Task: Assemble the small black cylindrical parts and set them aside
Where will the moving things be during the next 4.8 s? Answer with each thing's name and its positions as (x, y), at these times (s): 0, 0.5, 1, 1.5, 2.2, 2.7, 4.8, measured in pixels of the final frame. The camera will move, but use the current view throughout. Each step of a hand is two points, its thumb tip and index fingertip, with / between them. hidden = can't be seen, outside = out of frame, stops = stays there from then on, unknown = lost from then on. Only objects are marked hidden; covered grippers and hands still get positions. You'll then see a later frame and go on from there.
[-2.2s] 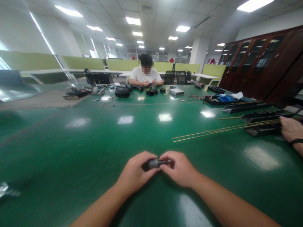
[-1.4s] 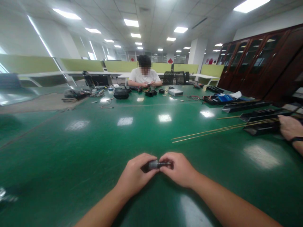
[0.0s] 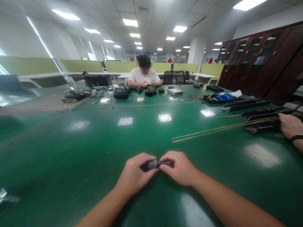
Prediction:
black and silver cylindrical part: (154, 164) (154, 164) (154, 164) (152, 160) (150, 159) (147, 156) outside
left hand: (157, 167)/(157, 162) (157, 168)/(157, 162) (157, 167)/(156, 161) (154, 165)/(154, 158) (152, 163)/(152, 155) (151, 160)/(148, 153) (114, 194)/(118, 183)
right hand: (162, 167)/(160, 165) (161, 167)/(160, 165) (162, 166)/(161, 164) (163, 163)/(162, 161) (164, 162)/(163, 160) (166, 158)/(165, 156) (159, 171)/(159, 169)

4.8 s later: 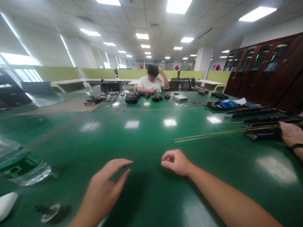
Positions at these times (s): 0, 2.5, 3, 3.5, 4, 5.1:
black and silver cylindrical part: (48, 212) hidden (146, 148) (155, 151) (158, 155) (159, 155)
right hand: (162, 164)/(163, 163) (161, 172)/(161, 169) (165, 160)/(164, 158) (168, 159)/(165, 150) (166, 161)/(164, 153) (165, 159)/(162, 157)

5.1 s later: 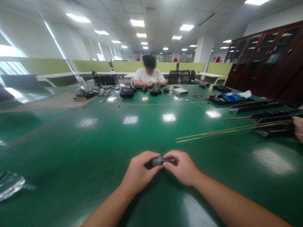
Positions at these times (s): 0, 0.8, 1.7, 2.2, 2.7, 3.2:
black and silver cylindrical part: (158, 161) (158, 161) (157, 160) (155, 159) (153, 158) (152, 157)
left hand: (161, 165)/(161, 158) (161, 164)/(161, 157) (160, 164)/(161, 157) (158, 162)/(158, 156) (157, 162)/(156, 154) (155, 161)/(154, 153)
right hand: (165, 164)/(162, 162) (165, 163)/(163, 162) (164, 163)/(164, 162) (165, 161)/(165, 161) (165, 160)/(165, 161) (167, 154)/(169, 164)

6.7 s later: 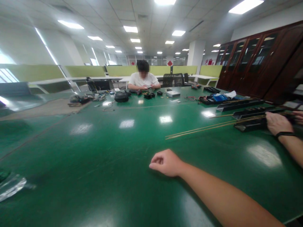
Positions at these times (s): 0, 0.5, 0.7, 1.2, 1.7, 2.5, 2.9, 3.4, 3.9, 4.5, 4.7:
black and silver cylindrical part: hidden hidden hidden (136, 150) (140, 152) stops
right hand: (150, 166)/(151, 166) (150, 166)/(152, 166) (150, 167)/(151, 166) (158, 152)/(160, 156) (155, 154)/(154, 146) (150, 160)/(147, 151) (150, 160)/(147, 153) (149, 157)/(147, 155) (149, 157)/(148, 156) (149, 156)/(149, 155) (150, 155)/(150, 154)

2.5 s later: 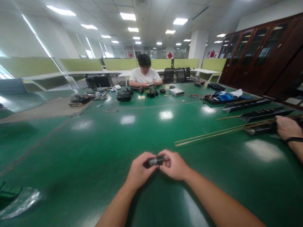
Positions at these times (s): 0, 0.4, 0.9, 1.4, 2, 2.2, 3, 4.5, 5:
right hand: (162, 168)/(158, 159) (162, 168)/(159, 160) (161, 165)/(159, 163) (161, 165)/(159, 163) (161, 164)/(161, 162) (162, 163)/(161, 161) (164, 161)/(164, 160) (168, 149)/(169, 159) (164, 153)/(168, 161)

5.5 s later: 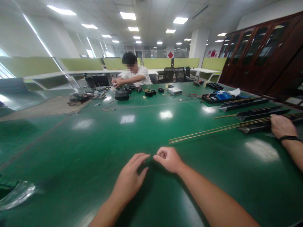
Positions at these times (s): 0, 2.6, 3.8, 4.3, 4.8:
black and silver cylindrical part: hidden (104, 172) (146, 157) (146, 158) (148, 159)
left hand: (145, 168)/(149, 158) (111, 175)/(107, 167) (147, 160)/(147, 154) (149, 162)/(149, 156) (150, 162)/(150, 156)
right hand: (154, 157)/(158, 159) (152, 166)/(155, 164) (154, 161)/(154, 154) (154, 161)/(151, 157) (153, 161)/(152, 159)

